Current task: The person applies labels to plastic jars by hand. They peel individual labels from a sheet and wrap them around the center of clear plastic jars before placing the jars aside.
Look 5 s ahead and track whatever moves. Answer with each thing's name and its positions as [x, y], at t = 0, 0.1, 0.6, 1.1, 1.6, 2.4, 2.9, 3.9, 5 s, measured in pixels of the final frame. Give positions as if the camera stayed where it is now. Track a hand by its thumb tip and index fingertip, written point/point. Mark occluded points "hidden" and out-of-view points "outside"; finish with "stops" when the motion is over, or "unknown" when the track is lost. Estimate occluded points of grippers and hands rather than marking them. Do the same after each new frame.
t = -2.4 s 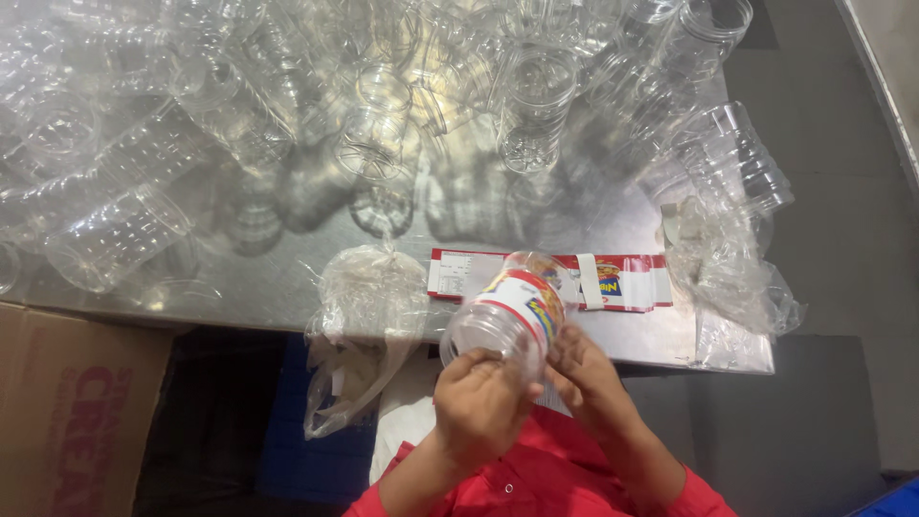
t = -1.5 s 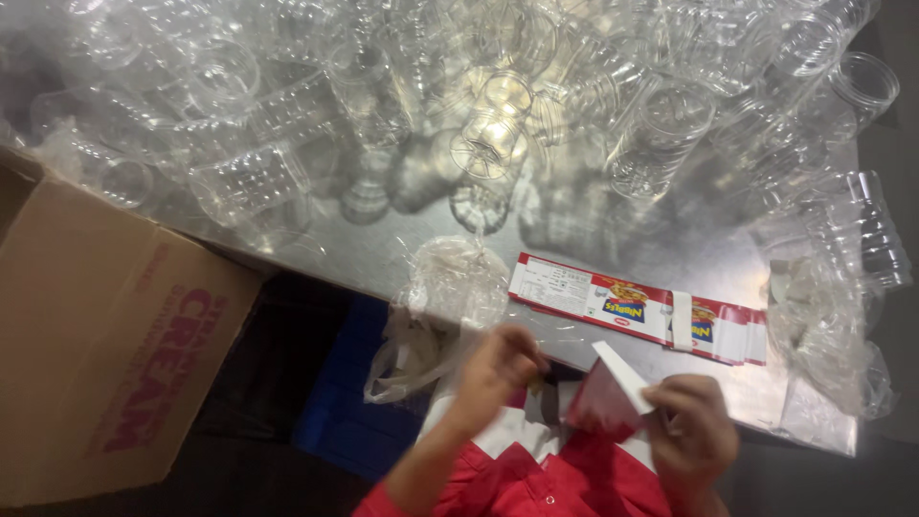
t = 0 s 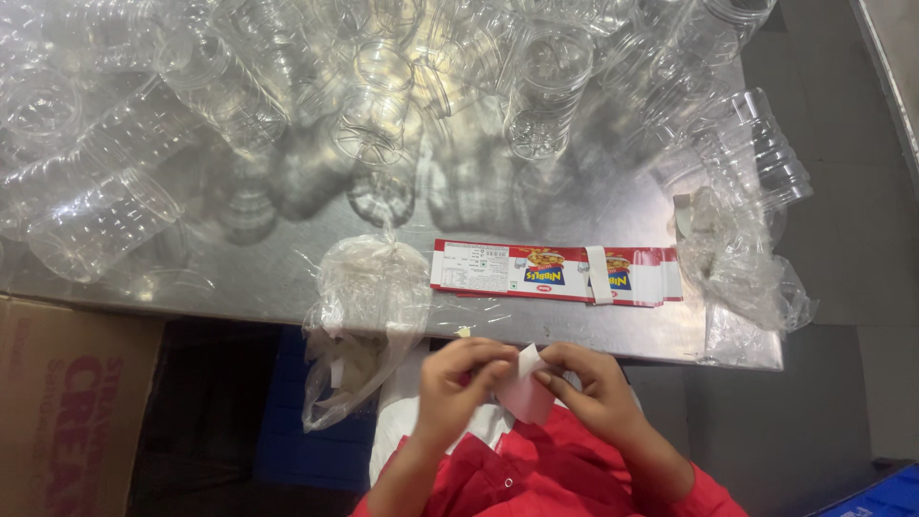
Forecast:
red and white Nibbles label: [526, 388] [527, 388] [527, 380] [530, 369] [542, 352] [579, 344] [519, 401] [530, 403] hidden
left hand: [501, 369]/[505, 356] [520, 373]/[518, 356] [492, 360]/[493, 351] [447, 336]/[459, 341] [533, 386]/[523, 352] [513, 389]/[510, 369] [516, 372]/[516, 358] [438, 390]/[437, 365] [422, 158]/[405, 144]
right hand: [541, 379]/[538, 368] [537, 383]/[534, 369] [545, 376]/[541, 363] [558, 365]/[549, 355] [578, 352]/[574, 340] [551, 378]/[544, 359] [527, 386]/[525, 376] [533, 370]/[514, 350] unknown

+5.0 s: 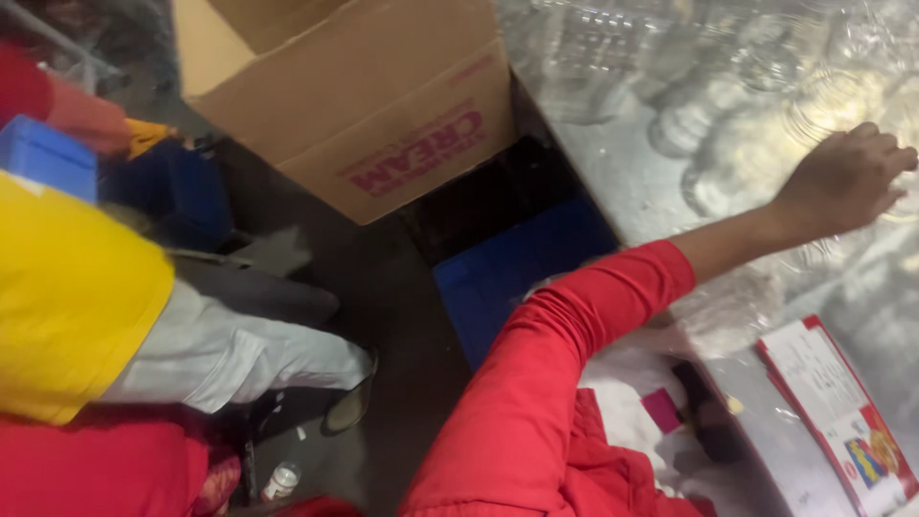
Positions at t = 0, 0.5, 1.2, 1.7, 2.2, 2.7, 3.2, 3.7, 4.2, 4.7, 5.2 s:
clear plastic jar: hidden hidden hidden [812, 237] [744, 507] outside outside outside [848, 405] [898, 440] [857, 417]
red and white Nibbles label: hidden hidden hidden outside outside outside outside [767, 490] [783, 387] [811, 427] [818, 416]
left hand: [911, 189]/[916, 163] [874, 236]/[884, 177] [792, 238]/[824, 141] [743, 272]/[771, 154] [664, 475]/[728, 417] [699, 462]/[708, 449] [657, 483]/[718, 462] [681, 452]/[745, 425] [758, 406]/[747, 349] [806, 399]/[793, 363] [796, 425]/[786, 395]

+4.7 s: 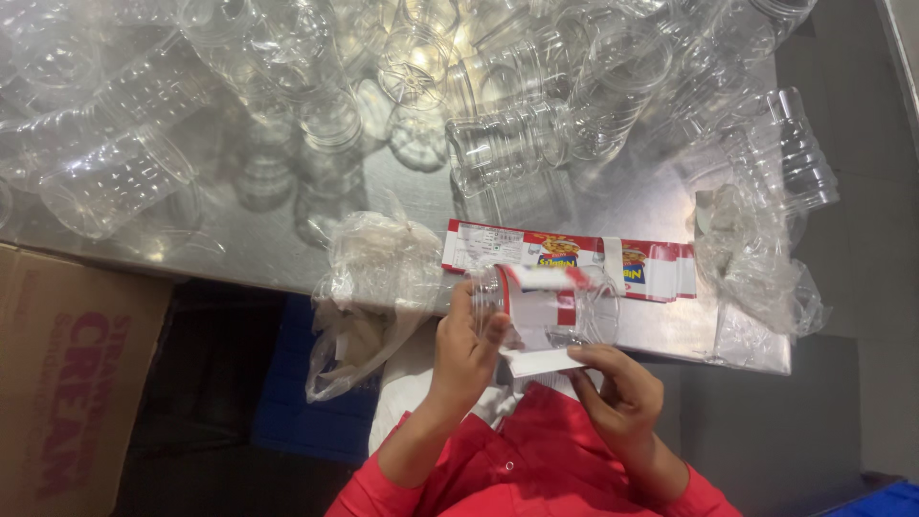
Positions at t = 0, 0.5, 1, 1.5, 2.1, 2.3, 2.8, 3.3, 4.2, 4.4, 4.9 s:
clear plastic jar: [546, 306] [528, 305] [488, 294] outside hidden hidden hidden hidden hidden hidden hidden
red and white Nibbles label: [540, 313] [536, 301] [491, 285] hidden hidden hidden hidden hidden hidden hidden hidden
red and white Nibbles label: hidden hidden [525, 373] [580, 341] [523, 357] [531, 375] [533, 364] [586, 354] [514, 376] [518, 380] [520, 381]
left hand: [509, 315]/[493, 286] [524, 334]/[507, 315] [484, 372]/[489, 360] [172, 303]/[92, 300] [517, 346]/[524, 323] [526, 352]/[530, 326] [483, 332]/[492, 325] [496, 358]/[502, 340] [504, 354]/[517, 331] [523, 360]/[520, 339] [519, 357]/[520, 340]
right hand: [573, 371]/[577, 347] [570, 328]/[594, 281] [560, 337]/[546, 320] [611, 323]/[606, 314] [542, 370]/[546, 337] [544, 365]/[536, 344] [561, 357]/[556, 348] [688, 359]/[675, 332] [531, 376]/[525, 360] [534, 377]/[528, 361] [534, 368]/[527, 354]

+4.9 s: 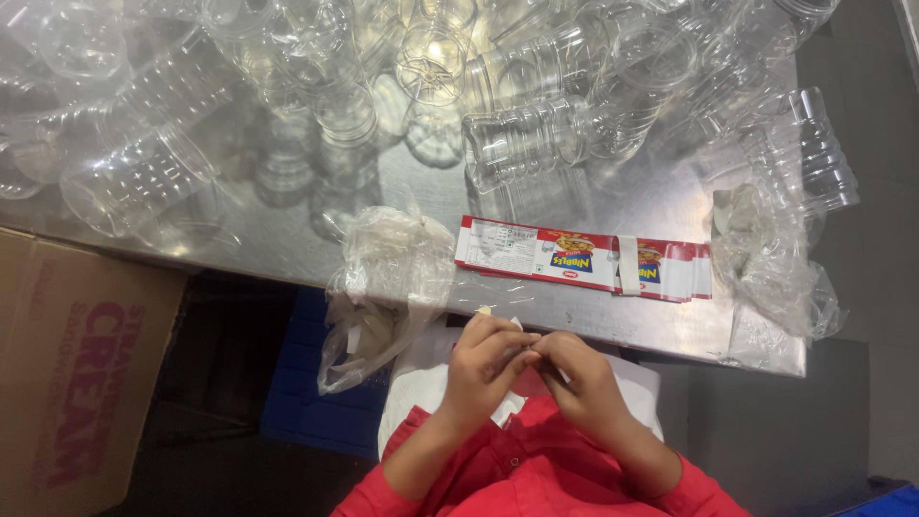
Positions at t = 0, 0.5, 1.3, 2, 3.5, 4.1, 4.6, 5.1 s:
clear plastic jar: [526, 141] [526, 141] [526, 141] [514, 81] [554, 422] [542, 380] [516, 283] [538, 309]
red and white Nibbles label: [528, 379] [548, 351] [547, 350] [657, 434] [568, 405] [530, 352] [518, 285] [532, 309]
left hand: [529, 355]/[529, 338] [376, 311]/[383, 315] [544, 327]/[561, 288] [538, 149]/[541, 142] [496, 405]/[522, 339] [482, 378]/[481, 310] [504, 315]/[456, 286] [510, 316]/[481, 280]
right hand: [542, 366]/[535, 352] [577, 348]/[568, 321] [567, 371]/[565, 336] [665, 423]/[641, 410] [577, 378]/[563, 361] [552, 360]/[554, 313] [543, 359]/[564, 332] [541, 359]/[550, 352]

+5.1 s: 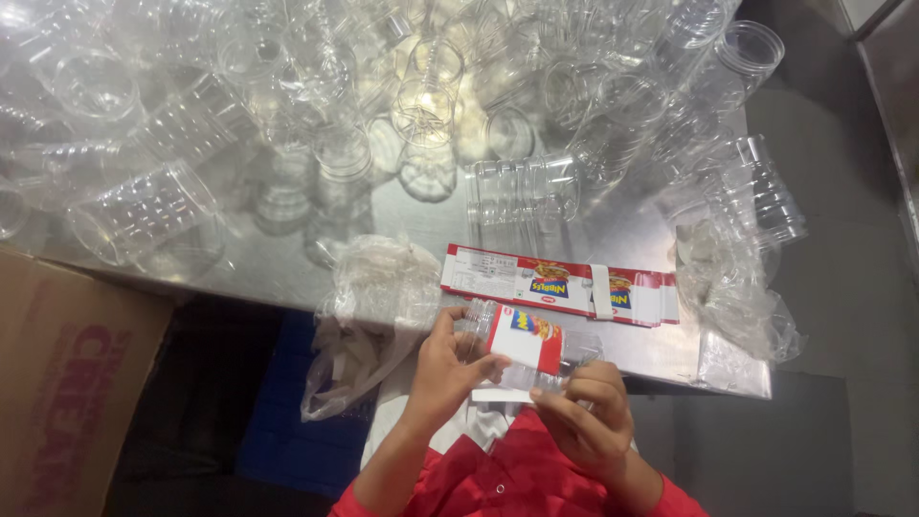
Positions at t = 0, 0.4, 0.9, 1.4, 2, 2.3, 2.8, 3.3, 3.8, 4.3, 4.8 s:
clear plastic jar: [528, 345] [531, 333] [412, 304] hidden hidden hidden hidden hidden hidden hidden hidden
red and white Nibbles label: [523, 345] [525, 333] [420, 286] hidden hidden hidden hidden hidden hidden hidden hidden
red and white Nibbles label: hidden hidden [523, 414] [561, 435] [561, 410] [531, 385] [552, 381] [552, 387] [553, 383] [558, 377] [557, 373]
small bunch of red and white labels: hidden hidden hidden hidden hidden hidden hidden hidden hidden [504, 296] [380, 294]
left hand: [501, 351]/[473, 314] [479, 331]/[475, 312] [441, 370]/[431, 362] [160, 285]/[60, 270] [533, 380]/[535, 367] [533, 365]/[538, 362] [473, 319]/[465, 263] [459, 321]/[471, 273] [454, 322]/[468, 276] [448, 331]/[454, 271] [283, 309]/[292, 277]
right hand: [530, 395]/[539, 388] [544, 351]/[573, 325] [567, 350]/[550, 342] [614, 339]/[600, 339] [589, 386]/[582, 363] [538, 401]/[546, 385] [569, 374]/[563, 372] [567, 376]/[560, 374] [570, 371]/[564, 369] [572, 364]/[565, 360] [571, 358]/[564, 352]

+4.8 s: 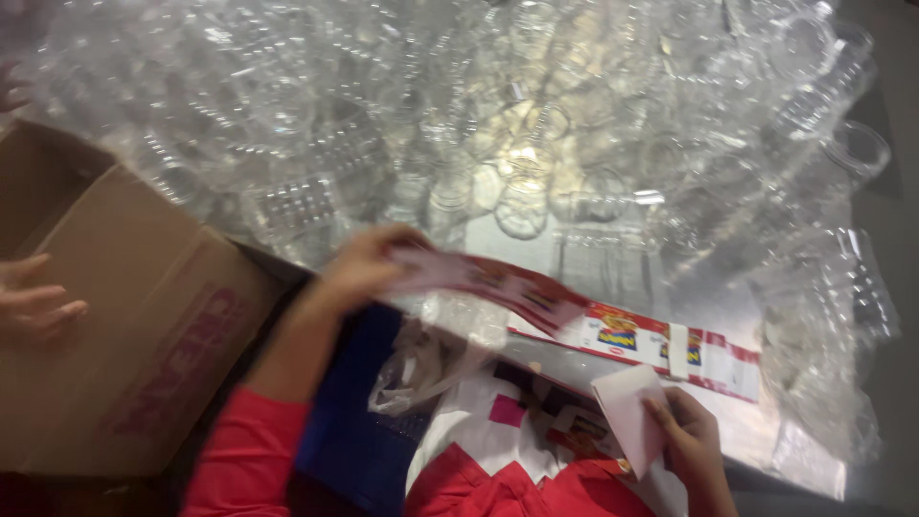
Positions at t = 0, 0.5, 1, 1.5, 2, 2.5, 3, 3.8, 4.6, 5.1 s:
red and white Nibbles label: [632, 414] [641, 412] [599, 413] [592, 437] [586, 439] [588, 405] [689, 426] [591, 432] [614, 456] [827, 485]
small bunch of red and white labels: [485, 284] [41, 170] hidden hidden hidden hidden hidden hidden hidden hidden
left hand: [405, 274]/[418, 252] [8, 262]/outside [438, 322]/[434, 294] [571, 405]/[585, 378] [584, 415]/[591, 406] [592, 445]/[598, 403] [584, 417]/[584, 411] [564, 383]/[570, 383] [590, 435]/[629, 406] [572, 230]/[544, 194]
right hand: [650, 402]/[644, 395] [655, 394]/[650, 390] [620, 407]/[613, 405] [600, 432]/[594, 434] [597, 437]/[591, 416] [636, 431]/[638, 415] [844, 436]/[916, 436] [613, 432]/[607, 423] [615, 417]/[594, 408] [805, 457]/[806, 447]

